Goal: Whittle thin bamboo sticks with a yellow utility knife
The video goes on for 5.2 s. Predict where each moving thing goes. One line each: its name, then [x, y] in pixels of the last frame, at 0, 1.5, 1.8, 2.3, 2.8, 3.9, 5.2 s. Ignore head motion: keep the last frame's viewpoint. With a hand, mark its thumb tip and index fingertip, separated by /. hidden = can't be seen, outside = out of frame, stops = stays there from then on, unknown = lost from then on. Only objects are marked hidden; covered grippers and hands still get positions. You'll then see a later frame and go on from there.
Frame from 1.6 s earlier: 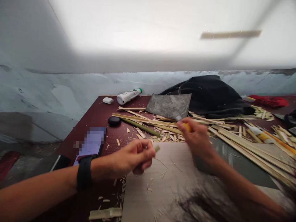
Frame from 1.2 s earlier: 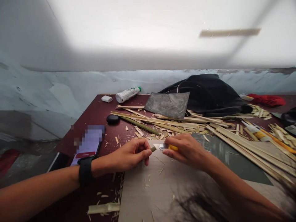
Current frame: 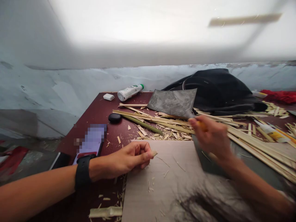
yellow utility knife: [201, 125] [182, 170] [183, 191] [198, 168] [171, 214] [261, 147] outside
short tapered bamboo piece: [152, 154] [154, 176] [158, 211] [127, 216] [140, 221] [117, 208] outside
left hand: [154, 151]/[148, 157] [158, 177]/[148, 184] [167, 214]/[151, 213] [130, 210]/outside outside outside outside
right hand: [188, 126]/[191, 129] [171, 176]/[183, 168] [167, 205]/[178, 187] [194, 167]/[200, 167] outside/[167, 211] [236, 148]/[240, 152] outside

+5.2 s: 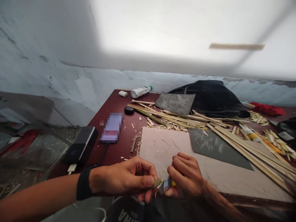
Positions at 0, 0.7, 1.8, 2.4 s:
yellow utility knife: [172, 183] [212, 133] [172, 177] [176, 171]
short tapered bamboo piece: [155, 183] hidden [149, 162] [151, 167]
right hand: [168, 195]/[172, 180] [199, 140]/[200, 142] [159, 180]/[164, 182] [170, 162]/[164, 159]

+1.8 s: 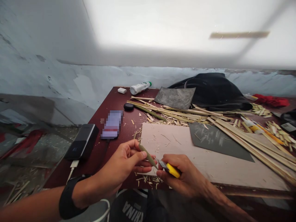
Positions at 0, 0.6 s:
yellow utility knife: [172, 170] [176, 164]
left hand: [151, 152]/[143, 154] [150, 158]/[151, 172]
right hand: [159, 173]/[164, 174] [169, 156]/[163, 153]

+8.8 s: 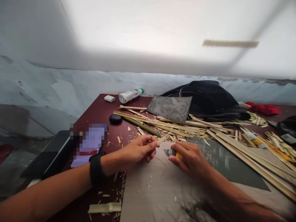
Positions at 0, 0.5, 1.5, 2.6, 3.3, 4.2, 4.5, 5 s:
yellow utility knife: [178, 155] [168, 156] [166, 160] [169, 154] [175, 148] [173, 156] [172, 153] [172, 155]
short tapered bamboo piece: [158, 142] [149, 156] [150, 161] [150, 157] [156, 158] [156, 159] [155, 157] [154, 157]
left hand: [160, 144]/[156, 149] [152, 158]/[150, 162] [155, 161]/[151, 166] [154, 158]/[151, 162] [161, 159]/[158, 162] [164, 162]/[155, 164] [163, 161]/[155, 163] [160, 159]/[155, 160]
right hand: [169, 158]/[173, 155] [160, 158]/[166, 155] [158, 163]/[166, 161] [162, 155]/[170, 155] [166, 151]/[175, 152] [165, 161]/[172, 157] [166, 151]/[173, 149] [163, 157]/[172, 155]

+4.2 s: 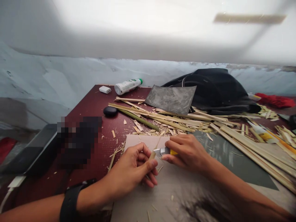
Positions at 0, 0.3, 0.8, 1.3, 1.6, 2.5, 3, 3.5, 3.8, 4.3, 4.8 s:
yellow utility knife: [172, 152] [171, 148] [170, 151] [167, 154] [165, 156] [177, 141] [174, 159] [178, 159] [181, 166] [173, 160] [173, 158]
left hand: [160, 160]/[152, 161] [160, 158]/[151, 160] [157, 155]/[151, 157] [154, 158]/[149, 162] [152, 157]/[148, 162] [152, 156]/[151, 161] [155, 158]/[152, 161] [158, 160]/[157, 158] [157, 158]/[153, 158] [157, 161]/[155, 163] [158, 159]/[156, 164]
right hand: [162, 158]/[170, 153] [164, 146]/[173, 144] [160, 153]/[170, 150] [158, 155]/[168, 155] [155, 157]/[166, 158] [166, 143]/[177, 145] [166, 153]/[162, 145] [173, 147]/[167, 138] [175, 185]/[172, 157] [162, 168]/[174, 159] [162, 165]/[173, 160]

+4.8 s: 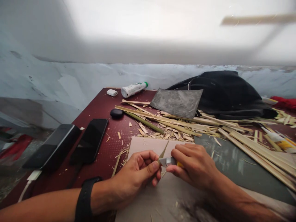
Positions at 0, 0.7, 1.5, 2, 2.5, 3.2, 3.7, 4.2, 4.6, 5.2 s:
yellow utility knife: [178, 163] [177, 161] [175, 163] [183, 155] [179, 164] [182, 149] [189, 142] [183, 152] [187, 146] [187, 159]
short tapered bamboo piece: [160, 158] [160, 156] [160, 158] [160, 162] [162, 161] [159, 155] [160, 161] [161, 163] [162, 165] [163, 165]
left hand: [162, 162]/[160, 167] [161, 160]/[158, 165] [163, 160]/[159, 166] [162, 164]/[159, 169] [163, 164]/[159, 169] [160, 159]/[156, 165] [164, 165]/[157, 166] [164, 169]/[158, 169] [165, 171]/[158, 171] [167, 172]/[165, 177]
right hand: [167, 168]/[177, 164] [165, 166]/[177, 161] [164, 167]/[175, 163] [171, 157]/[182, 157] [167, 169]/[179, 164] [171, 150]/[183, 149] [178, 142]/[186, 146] [172, 155]/[179, 153] [176, 148]/[181, 147] [171, 158]/[171, 149]

